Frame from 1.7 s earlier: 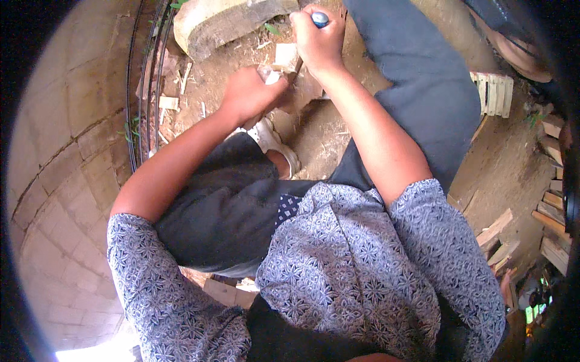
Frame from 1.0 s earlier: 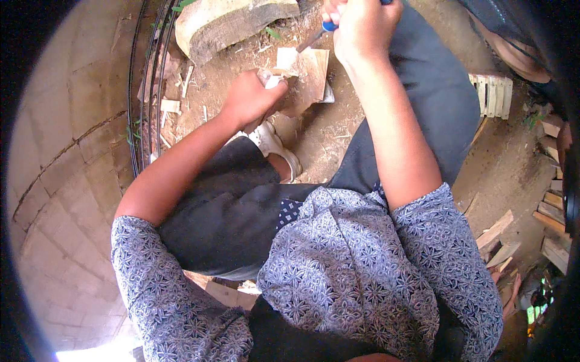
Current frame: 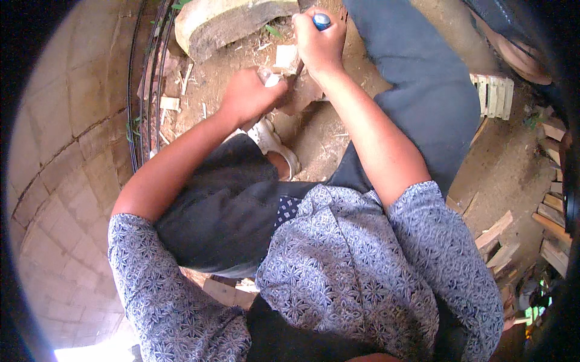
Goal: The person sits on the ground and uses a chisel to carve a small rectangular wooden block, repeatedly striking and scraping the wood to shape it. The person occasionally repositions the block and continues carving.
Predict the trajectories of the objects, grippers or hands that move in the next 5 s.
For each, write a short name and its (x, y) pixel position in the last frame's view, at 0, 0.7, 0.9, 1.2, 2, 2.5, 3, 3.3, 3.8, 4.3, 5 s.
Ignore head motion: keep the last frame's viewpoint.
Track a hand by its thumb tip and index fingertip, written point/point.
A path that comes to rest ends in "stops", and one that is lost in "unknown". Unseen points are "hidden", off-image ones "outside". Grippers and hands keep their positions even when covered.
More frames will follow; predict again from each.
blue-handled chisel: (306, 50) (314, 30) (310, 46) (309, 49) (313, 33) (309, 44) (306, 47) (309, 35) (307, 45) stops
right hand: (299, 15)/(305, 28) outside/(319, 4) (307, 13)/(308, 24) (307, 11)/(307, 27) outside/(318, 5) (301, 5)/(312, 22) (294, 10)/(305, 25) outside/(309, 11) (299, 8)/(308, 25) stops

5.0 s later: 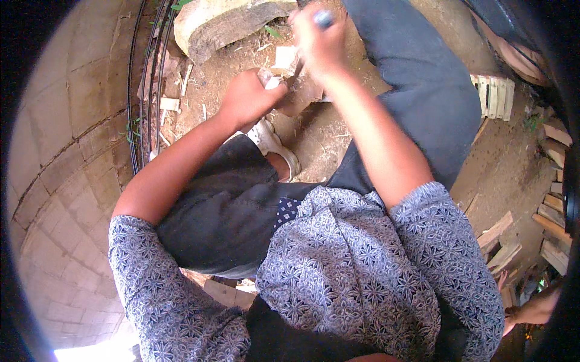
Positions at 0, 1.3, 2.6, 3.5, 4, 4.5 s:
blue-handled chisel: (307, 48) (304, 53) (302, 48) (306, 51) (315, 35) (314, 27)
right hand: (294, 14)/(303, 31) (294, 21)/(300, 35) (292, 12)/(296, 23) (297, 14)/(303, 25) outside/(328, 6) outside/(321, 11)

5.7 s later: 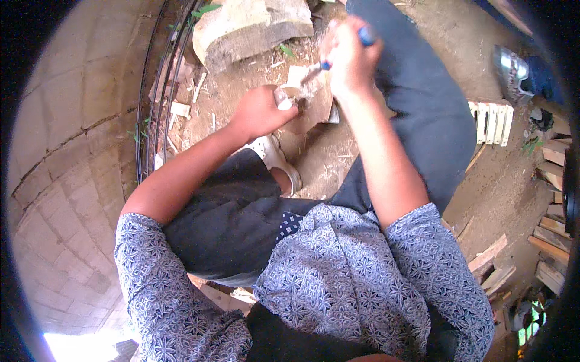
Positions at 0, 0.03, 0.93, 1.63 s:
right hand: (334, 25)/(332, 32) (340, 17)/(338, 25) (337, 19)/(342, 38) (331, 30)/(338, 46)

